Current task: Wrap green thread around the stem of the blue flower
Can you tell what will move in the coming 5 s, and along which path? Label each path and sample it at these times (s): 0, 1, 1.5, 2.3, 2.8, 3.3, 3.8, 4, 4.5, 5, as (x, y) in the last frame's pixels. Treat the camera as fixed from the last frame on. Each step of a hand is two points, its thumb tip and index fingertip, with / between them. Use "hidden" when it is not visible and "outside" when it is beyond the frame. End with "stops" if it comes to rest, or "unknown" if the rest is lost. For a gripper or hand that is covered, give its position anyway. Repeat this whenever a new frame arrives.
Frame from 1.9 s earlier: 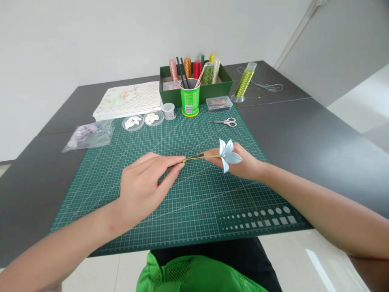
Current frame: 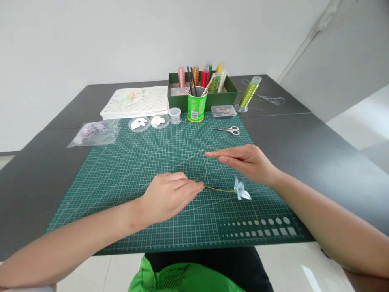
blue flower with stem: (225, 191) (201, 152) (202, 153) (211, 167) (228, 200) (230, 202) (196, 144) (195, 145) (206, 162) (220, 191)
green thread: (206, 170) (197, 160) (197, 166) (197, 181) (208, 175) (207, 178) (195, 164) (194, 170) (195, 177) (203, 173)
left hand: (199, 190)/(202, 187) (186, 163)/(190, 160) (188, 166)/(192, 162) (191, 171)/(191, 171) (203, 197)/(204, 197) (202, 200)/(206, 196) (182, 157)/(184, 156) (182, 157)/(184, 156) (187, 167)/(190, 168) (200, 187)/(200, 189)
right hand: (216, 160)/(204, 156) (211, 158)/(203, 162) (202, 172)/(193, 151) (212, 191)/(202, 192) (214, 158)/(205, 156) (207, 165)/(197, 162) (207, 175)/(200, 174) (209, 190)/(198, 188) (215, 196)/(198, 188) (232, 162)/(202, 161)

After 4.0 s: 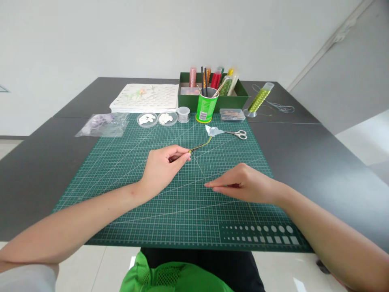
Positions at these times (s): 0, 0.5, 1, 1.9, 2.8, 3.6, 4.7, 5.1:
blue flower with stem: (204, 145) (213, 163) (225, 193) (217, 163) (210, 151) (228, 194) (218, 160) (213, 158)
green thread: (200, 170) (203, 176) (211, 173) hidden (201, 181) (213, 171) hidden hidden
left hand: (190, 155)/(191, 155) (193, 166)/(195, 168) (205, 187)/(204, 189) (198, 169)/(202, 165) (191, 158)/(194, 155) (203, 190)/(204, 189) (196, 166)/(203, 162) (196, 166)/(201, 160)
right hand: (214, 190)/(203, 188) (223, 197)/(205, 187) (243, 165)/(210, 161) unknown

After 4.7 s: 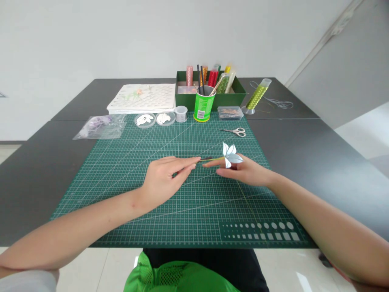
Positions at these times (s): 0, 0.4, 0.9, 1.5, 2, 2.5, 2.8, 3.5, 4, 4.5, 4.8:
blue flower with stem: (216, 159) (212, 157) (217, 158) (226, 153) (222, 161) (216, 153) (214, 152) (236, 203) (237, 198) (230, 180) (229, 193)
green thread: hidden hidden hidden hidden hidden (209, 165) (209, 171) (219, 187) (215, 178) (248, 201) (215, 177)
left hand: (194, 166)/(202, 161) (194, 166)/(199, 159) (203, 167)/(208, 161) (213, 165)/(214, 163) (212, 166)/(215, 181) (207, 165)/(206, 175) (205, 162)/(204, 173) (215, 198)/(214, 213) (224, 198)/(216, 217) (219, 187)/(219, 198) (213, 195)/(213, 208)

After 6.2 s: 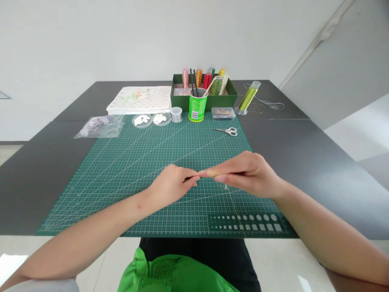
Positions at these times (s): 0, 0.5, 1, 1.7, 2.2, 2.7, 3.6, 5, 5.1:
blue flower with stem: (218, 178) (224, 191) (223, 180) (221, 172) (210, 160) (204, 157) (187, 129) (204, 151) (205, 152)
green thread: (231, 199) (208, 164) (204, 166) (241, 206) (231, 187) (247, 173) (288, 161) (233, 166) (235, 165)
left hand: (198, 177)/(198, 188) (206, 187)/(206, 187) (203, 178)/(207, 166) (199, 173)/(203, 174) (195, 165)/(196, 166) (189, 160)/(191, 162) (178, 139)/(177, 140) (194, 158)/(192, 160) (193, 158)/(192, 161)
right hand: (214, 181)/(199, 175) (214, 145)/(202, 140) (207, 155)/(197, 154) (206, 155)/(198, 153) (221, 134)/(225, 137) (257, 113)/(225, 122) (322, 116)/(313, 112) (223, 139)/(220, 148) (224, 138)/(224, 147)

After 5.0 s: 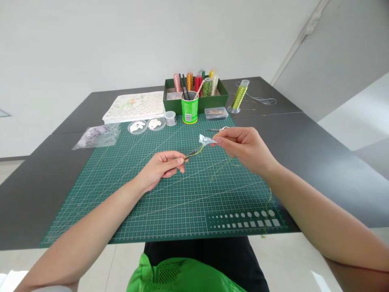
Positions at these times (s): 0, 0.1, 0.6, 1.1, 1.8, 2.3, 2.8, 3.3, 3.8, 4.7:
blue flower with stem: (197, 152) (198, 153) (201, 163) (199, 160) (182, 138) (198, 155) (201, 157) (198, 154) (195, 151) (190, 144)
green thread: (224, 165) (226, 164) (217, 169) (221, 173) (250, 137) (222, 170) (205, 164) (226, 173) (229, 174) (237, 160)
left hand: (187, 160)/(186, 163) (187, 161)/(186, 163) (189, 167)/(189, 166) (185, 164)/(187, 163) (172, 147)/(176, 147) (182, 159)/(187, 159) (184, 160)/(188, 163) (184, 159)/(188, 157) (182, 158)/(185, 161) (181, 153)/(184, 151)
right hand: (212, 139)/(211, 148) (213, 139)/(215, 147) (209, 140)/(212, 149) (205, 147)/(210, 154) (259, 118)/(260, 123) (208, 139)/(219, 157) (209, 144)/(206, 148) (217, 131)/(207, 145) (208, 143)/(211, 158) (243, 116)/(255, 132)

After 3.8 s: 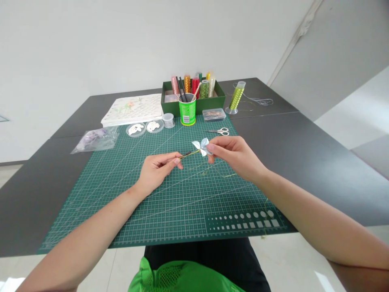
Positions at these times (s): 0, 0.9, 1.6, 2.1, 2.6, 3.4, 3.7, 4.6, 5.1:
blue flower with stem: (193, 152) (188, 146) (126, 112) (97, 96) (205, 158) (216, 184) (222, 186) (205, 157) (203, 158)
green thread: (227, 175) (236, 161) hidden hidden (192, 217) (208, 228) (213, 206) (232, 197) (231, 197)
left hand: (180, 159)/(184, 163) (179, 155)/(182, 153) (125, 131)/(127, 131) (102, 113)/(103, 116) (178, 170)/(186, 165) (189, 210)/(189, 210) (198, 200)/(196, 201) (183, 168)/(189, 163) (189, 167)/(195, 167)
right hand: (205, 145)/(209, 159) (240, 117)/(252, 132) unknown

